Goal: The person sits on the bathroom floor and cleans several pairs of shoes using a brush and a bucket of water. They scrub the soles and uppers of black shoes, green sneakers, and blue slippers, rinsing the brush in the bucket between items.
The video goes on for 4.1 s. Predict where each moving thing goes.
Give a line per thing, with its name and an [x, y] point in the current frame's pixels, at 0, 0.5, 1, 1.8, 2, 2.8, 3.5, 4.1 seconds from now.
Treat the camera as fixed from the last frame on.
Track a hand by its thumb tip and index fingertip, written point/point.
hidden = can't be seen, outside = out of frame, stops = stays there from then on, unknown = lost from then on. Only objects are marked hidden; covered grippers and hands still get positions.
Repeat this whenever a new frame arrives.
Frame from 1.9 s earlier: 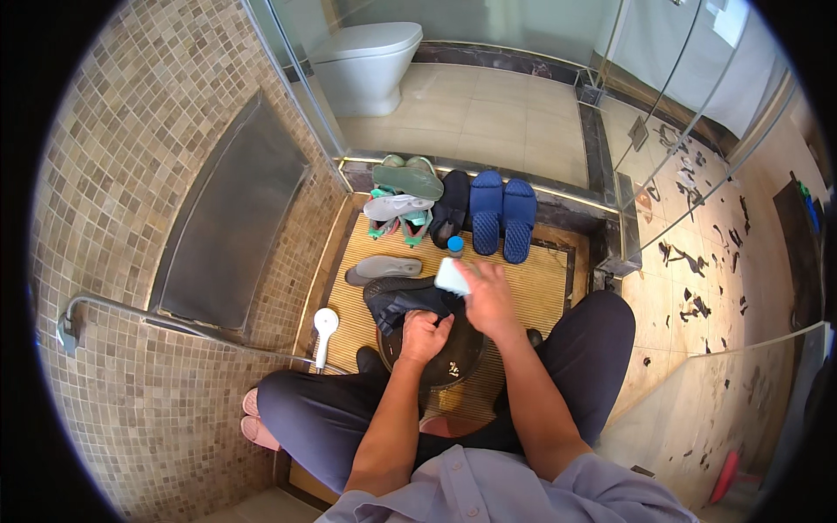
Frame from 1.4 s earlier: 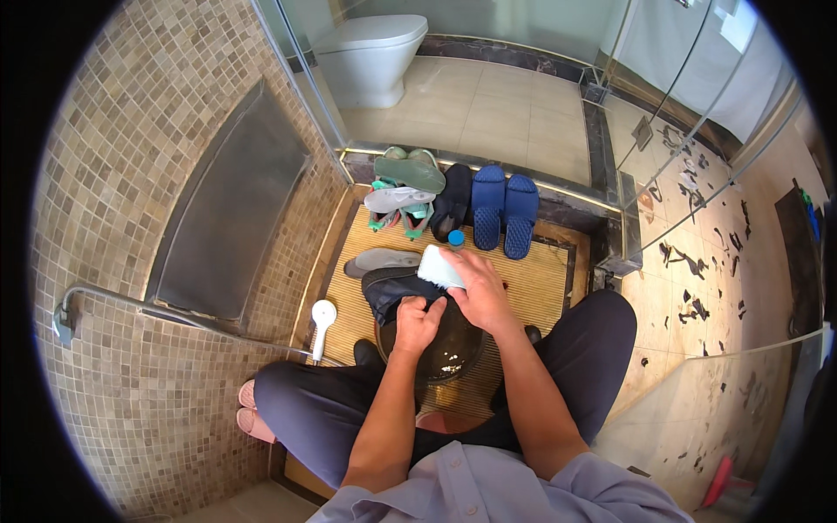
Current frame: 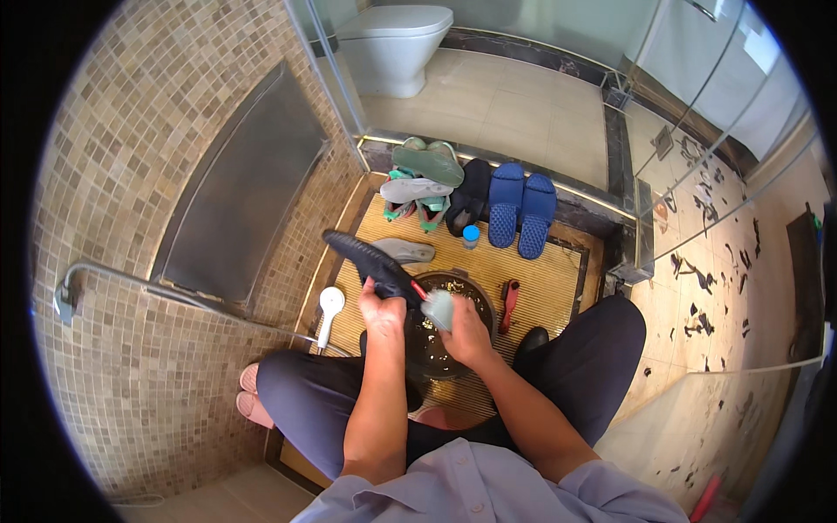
pale green scrub brush: [438, 309] [467, 288] [402, 294] [434, 268] [480, 270] [470, 266] [478, 265] [464, 282]
black slip-on shoe: [374, 265] [384, 274] [371, 268] [391, 293] [409, 301] [432, 337] [436, 298] [452, 314]
left hand: [370, 276]/[375, 261] [357, 269]/[373, 252] [371, 277]/[391, 261] [382, 265]/[407, 253] [422, 286]/[431, 271] [432, 323]/[447, 308] [421, 291]/[435, 282] [436, 316]/[429, 325]
right hand: [440, 324]/[453, 288] [454, 303]/[481, 275] [418, 315]/[428, 268] [444, 292]/[457, 239] [470, 282]/[488, 250] [463, 280]/[474, 252] [481, 260]/[480, 262] [464, 280]/[475, 274]

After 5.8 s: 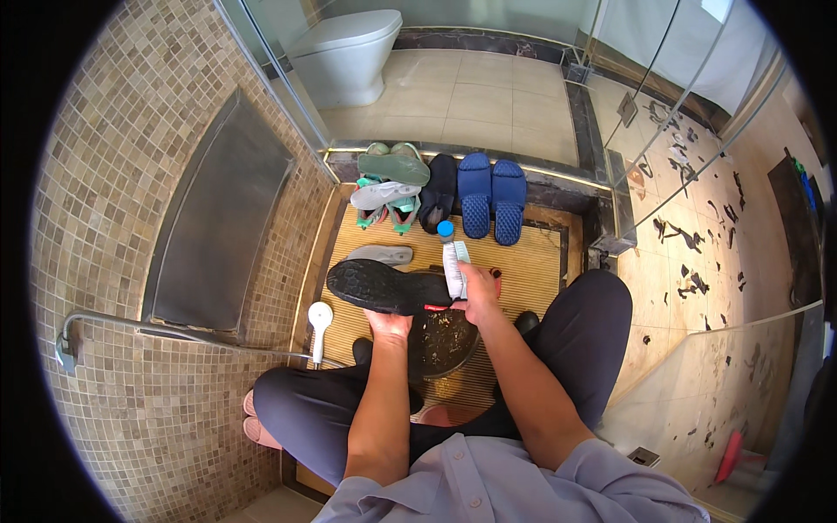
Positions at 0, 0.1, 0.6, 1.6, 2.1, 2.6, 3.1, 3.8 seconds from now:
pale green scrub brush: [455, 268] [459, 258] [458, 244] [420, 256] [398, 264] [417, 273] [442, 262] [441, 253]
black slip-on shoe: [388, 288] [388, 281] [385, 278] [368, 282] [384, 288] [403, 321] [413, 326] [419, 288]
left hand: [362, 280]/[381, 265] [366, 272]/[386, 259] [370, 270]/[394, 258] [361, 271]/[383, 256] [386, 273]/[400, 261] [385, 278]/[395, 270] [404, 296]/[412, 283] [396, 272]/[404, 277]
right hand: [459, 261]/[459, 266] [461, 253]/[462, 256] [461, 245]/[464, 236] [424, 275]/[439, 240] [407, 281]/[416, 240] [423, 278]/[422, 250] [441, 271]/[450, 247] [448, 274]/[459, 238]

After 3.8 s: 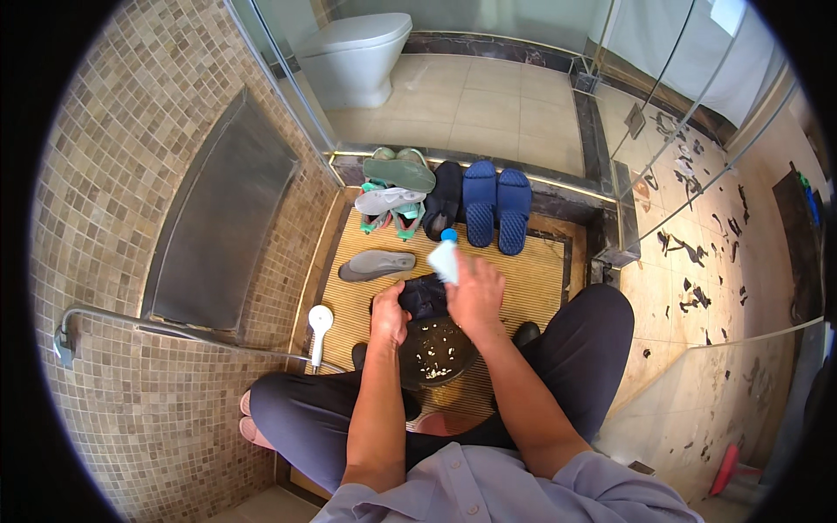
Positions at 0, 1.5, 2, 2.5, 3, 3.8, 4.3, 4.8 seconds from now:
pale green scrub brush: [445, 263] [454, 280] [455, 256] [475, 256] [464, 258] [453, 256] [481, 248] [476, 257]
black slip-on shoe: [421, 297] [359, 266] [367, 272] [394, 275] [375, 241] [343, 220] [327, 214] [313, 219]
left hand: [399, 281]/[406, 285] [337, 271]/[351, 252] [354, 264]/[379, 250] [390, 269]/[405, 258] [368, 269]/[374, 260] [339, 251]/[343, 238] [324, 239]/[325, 231] [313, 240]/[315, 228]
right hand: [450, 284]/[463, 248] [449, 275]/[450, 273] [458, 259]/[452, 244] [482, 248]/[475, 246] [468, 251]/[461, 249] [460, 251]/[449, 249] [485, 248]/[477, 236] [482, 267]/[477, 242]

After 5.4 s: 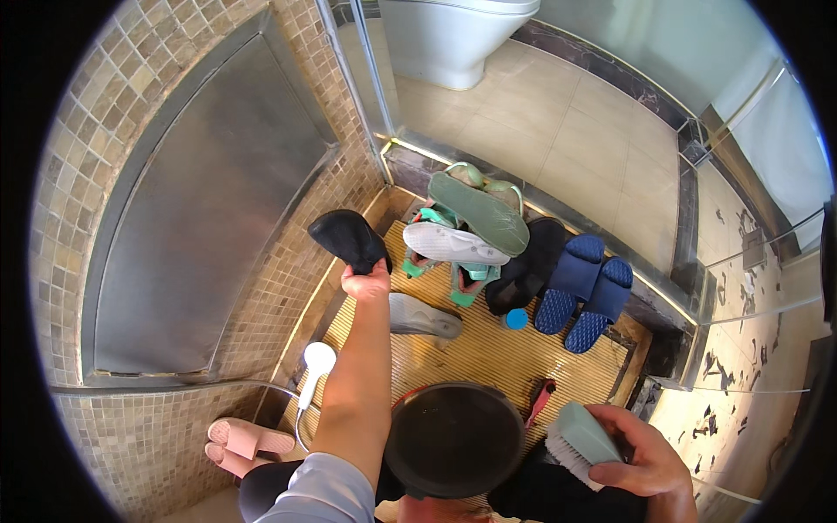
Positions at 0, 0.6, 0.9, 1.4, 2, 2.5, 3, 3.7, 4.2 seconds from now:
pale green scrub brush: [583, 445] [580, 442] [582, 441] [579, 440] [582, 444] [578, 445] [576, 444] [558, 465] [566, 474]
black slip-on shoe: [351, 241] [345, 220] [351, 210] [348, 210] [357, 216] stops
left hand: [346, 265]/[354, 246] [348, 242]/[360, 233] [340, 241]/[351, 224] [347, 240]/[354, 221] [358, 230]/[371, 253] [339, 214]/[330, 215] [329, 214]/[326, 215] [369, 227]/[360, 231] [516, 267]/[513, 277]
right hand: [589, 476]/[591, 412] [583, 471]/[588, 410] [586, 470]/[593, 407] [584, 468]/[587, 409] [587, 475]/[591, 412] [584, 477]/[587, 412] [582, 476]/[585, 413] [574, 482]/[576, 442] [582, 487]/[587, 456]

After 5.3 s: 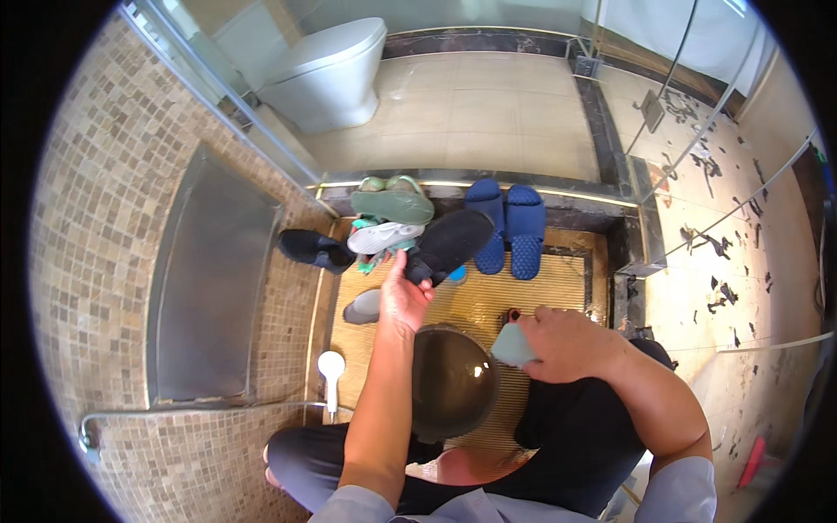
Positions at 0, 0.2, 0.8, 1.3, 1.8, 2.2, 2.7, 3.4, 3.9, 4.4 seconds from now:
pale green scrub brush: [515, 345] [509, 343] [500, 336] [496, 335] [496, 333] [500, 333] [505, 330] [502, 331] [494, 326] [403, 364]
black slip-on shoe: [449, 245] [423, 317] [441, 371] [437, 366] [426, 363] [429, 365] [431, 358] [397, 354] [392, 363] [389, 370]
left hand: [402, 252]/[411, 256] [410, 302]/[408, 318] [442, 361]/[426, 355] [445, 363]/[425, 361] [446, 373]/[431, 369] [458, 377]/[443, 374] [437, 347]/[434, 353] [378, 343]/[392, 328] [355, 349]/[377, 322] [382, 351]/[398, 335]
right hand: [530, 363]/[532, 330] [523, 363]/[527, 331] [516, 354]/[520, 321] [510, 353]/[516, 322] [510, 351]/[515, 319] [513, 352]/[521, 321] [518, 351]/[525, 318] [512, 350]/[520, 316] [502, 342]/[509, 311] [415, 382]/[414, 338]

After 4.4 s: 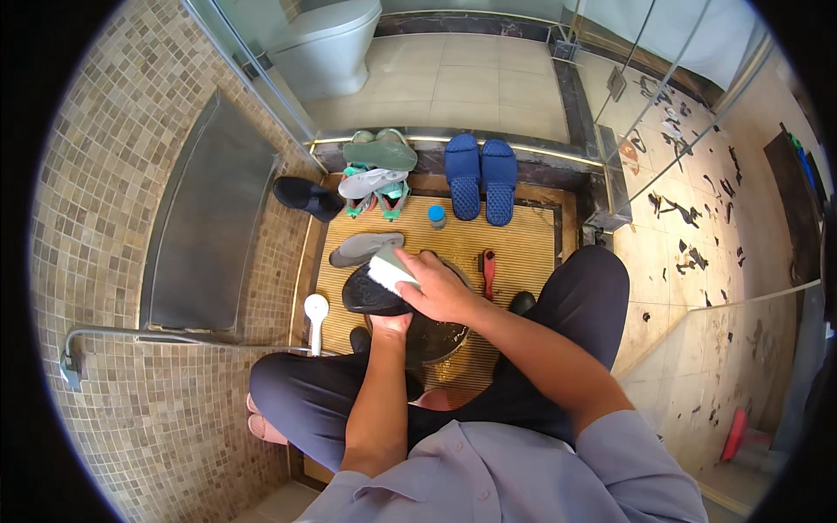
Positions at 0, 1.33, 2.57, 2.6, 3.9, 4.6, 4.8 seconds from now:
pale green scrub brush: [391, 269] [406, 290] [426, 256] [433, 251] [425, 263] [427, 295] [410, 276]
black slip-on shoe: [377, 290] [420, 264] [402, 284] [404, 285] [389, 257] [355, 265] [356, 257]
left hand: [370, 273]/[386, 259] [381, 278]/[403, 265] [431, 288]/[433, 286] [432, 289]/[434, 287] [375, 270]/[383, 260] [355, 273]/[356, 262] [357, 272]/[358, 261]
right hand: [402, 285]/[402, 247] [420, 305]/[424, 260] [438, 272]/[437, 236] [441, 269]/[441, 234] [418, 283]/[435, 253] [423, 312]/[440, 287] [407, 303]/[428, 274]

